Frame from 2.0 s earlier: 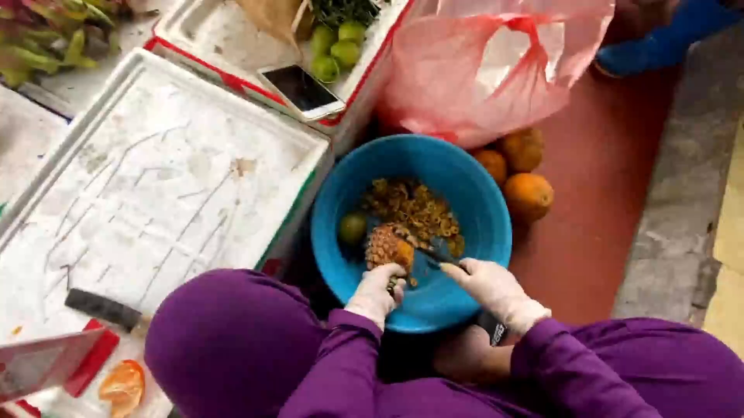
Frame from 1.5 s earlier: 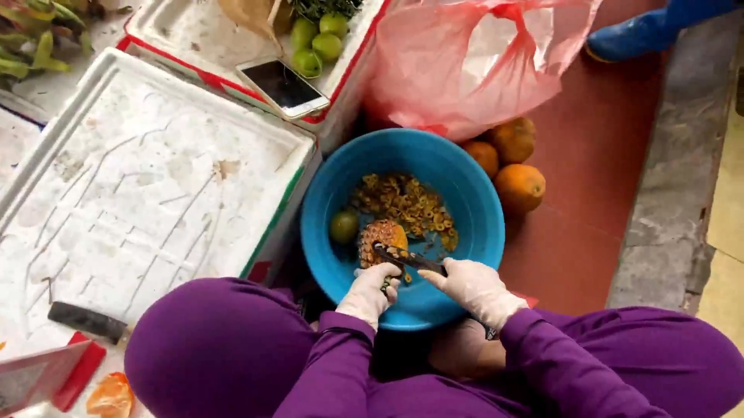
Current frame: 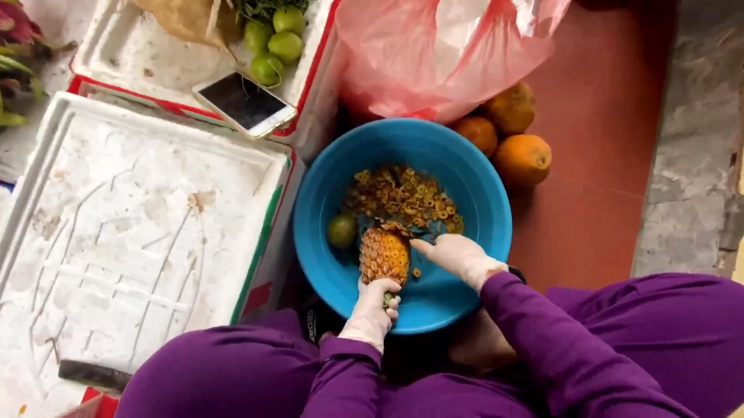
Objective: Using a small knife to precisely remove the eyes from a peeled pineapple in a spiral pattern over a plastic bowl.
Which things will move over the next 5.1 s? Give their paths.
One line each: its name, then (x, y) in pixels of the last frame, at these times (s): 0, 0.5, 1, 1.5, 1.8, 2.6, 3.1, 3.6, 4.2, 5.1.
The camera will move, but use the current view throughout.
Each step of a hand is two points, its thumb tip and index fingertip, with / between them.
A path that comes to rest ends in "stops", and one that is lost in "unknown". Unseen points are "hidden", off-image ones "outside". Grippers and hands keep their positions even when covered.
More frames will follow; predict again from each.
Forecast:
small pineapple: (384, 257) (389, 245) (387, 240) (385, 242) (387, 238) (387, 249) (387, 247) (388, 241) (392, 238) (388, 243)
small dark peeling knife: (409, 235) (426, 247) (432, 265) (419, 228) (427, 259) (406, 229) (408, 224) (416, 222) (427, 260) (411, 216)
left hand: (397, 290)/(371, 276) (404, 275)/(379, 265) (404, 272)/(365, 267) (402, 277)/(367, 268) (403, 275)/(380, 260) (403, 280)/(385, 274) (384, 284)/(384, 282) (391, 273)/(384, 273) (398, 266)/(392, 268) (392, 271)/(388, 273)
right hand: (414, 235)/(441, 262) (428, 249)/(458, 270) (436, 280)/(458, 270) (423, 222)/(448, 259) (437, 272)/(459, 273) (410, 234)/(434, 256) (416, 231)/(435, 253) (422, 218)/(434, 254) (437, 272)/(460, 275) (415, 214)/(442, 245)

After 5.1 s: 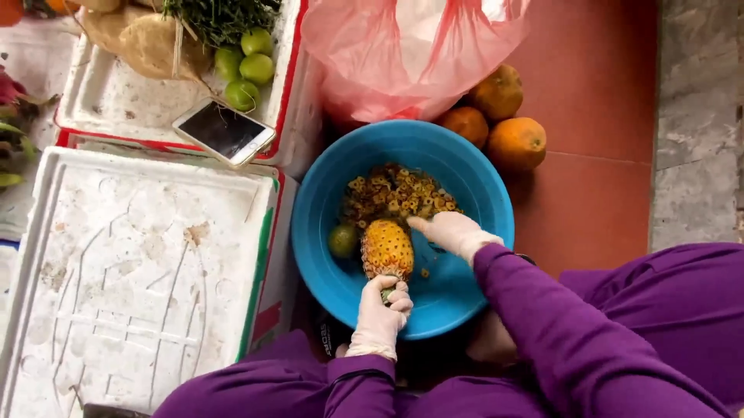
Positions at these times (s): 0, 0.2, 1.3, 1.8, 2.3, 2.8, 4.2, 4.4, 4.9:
small dark peeling knife: (407, 219) (425, 220) (423, 262) (417, 247) (407, 232) (421, 255) (407, 224) (430, 226) (425, 273)
left hand: (395, 279)/(391, 280) (399, 279)/(394, 277) (401, 293)/(358, 270) (401, 295)/(357, 268) (397, 303)/(357, 267) (401, 291)/(362, 272) (402, 291)/(363, 272) (403, 289)/(362, 269) (398, 286)/(355, 254)
right hand: (410, 217)/(443, 246) (431, 224)/(447, 247) (429, 272)/(458, 282) (416, 253)/(446, 271) (413, 230)/(441, 255) (429, 266)/(462, 280) (407, 222)/(434, 246) (436, 240)/(448, 264) (439, 288)/(459, 277)

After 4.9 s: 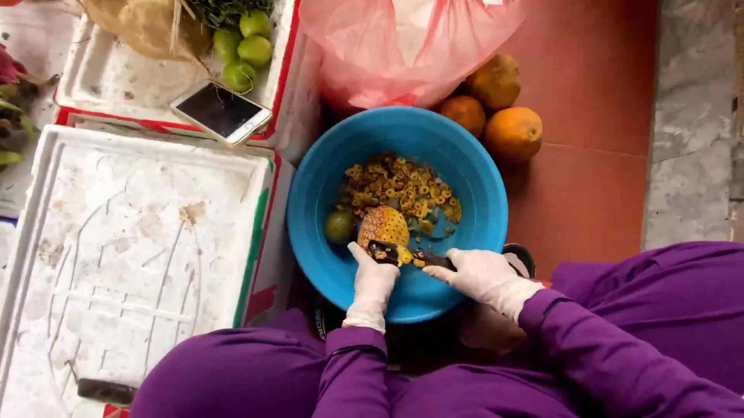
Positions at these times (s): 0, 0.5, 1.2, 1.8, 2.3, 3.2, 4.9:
small dark peeling knife: (418, 258) (417, 249) (406, 232) (404, 219) (405, 212) (415, 252) hidden
left hand: (392, 272)/(350, 241) (391, 270)/(355, 243) (391, 277)/(356, 242) (386, 282)/(354, 246) (381, 284)/(355, 247) (394, 282)/(352, 253) unknown
right hand: (431, 272)/(452, 262) (423, 260)/(451, 259) (405, 238)/(432, 246) (404, 221)/(430, 243) (413, 210)/(439, 245) (423, 263)/(449, 261) unknown

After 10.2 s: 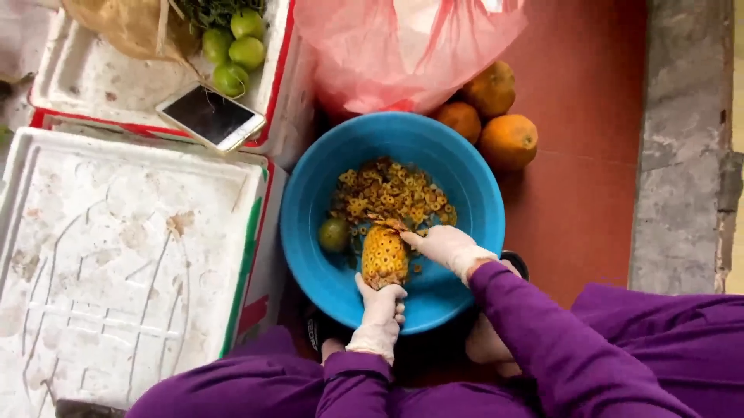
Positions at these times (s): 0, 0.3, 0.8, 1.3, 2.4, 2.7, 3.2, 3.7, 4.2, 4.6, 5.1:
small dark peeling knife: (402, 229) (402, 226) (421, 253) (404, 255) (407, 237) (405, 219) (421, 270) (405, 248) (406, 235) (398, 230) (424, 265)
left hand: (402, 295)/(359, 277) (401, 294)/(359, 276) (403, 281)/(374, 270) (402, 279)/(367, 271) (398, 290)/(367, 277) (397, 289)/(372, 276) (392, 275)/(382, 277) (400, 273)/(377, 271) (402, 278)/(379, 276) (401, 279)/(377, 276) (396, 271)/(374, 269)
right hand: (401, 228)/(431, 254) (407, 232)/(430, 243) (423, 259)/(458, 280) (408, 264)/(434, 267) (410, 235)/(437, 260) (414, 222)/(439, 253) (433, 284)/(454, 276) (409, 257)/(434, 261) (404, 234)/(432, 251) (398, 233)/(428, 252) (431, 278)/(455, 282)

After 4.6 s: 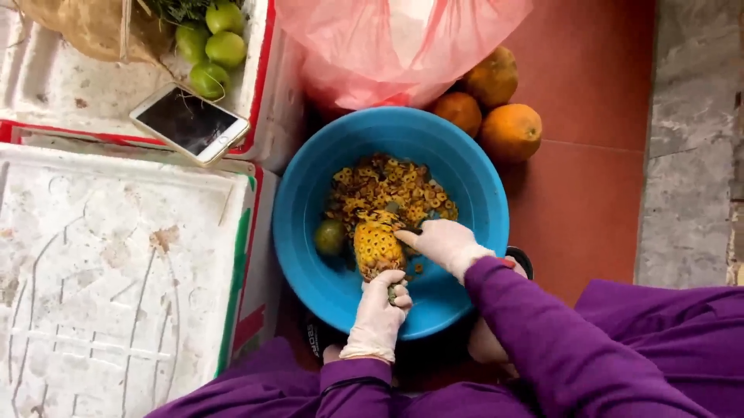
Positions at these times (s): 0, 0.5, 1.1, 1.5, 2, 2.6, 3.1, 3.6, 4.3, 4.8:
small dark peeling knife: (398, 226) (426, 262) (419, 261) (426, 248) (411, 210) (461, 230) (425, 264) (411, 251) (402, 240) (405, 236)
left hand: (402, 276)/(377, 273) (397, 267)/(374, 266) (393, 266)/(365, 268) (404, 268)/(379, 262) (406, 267)/(381, 265) (407, 271)/(372, 256) (391, 283)/(341, 253) (395, 282)/(341, 252) (391, 281)/(340, 256) (391, 294)/(342, 261)
right hand: (397, 230)/(428, 247) (433, 276)/(457, 277) (431, 271)/(457, 265) (430, 260)/(460, 268) (414, 218)/(442, 235) (479, 243)/(492, 277) (437, 279)/(461, 274) (415, 263)/(445, 264) (407, 249)/(438, 262) (406, 240)/(436, 254)

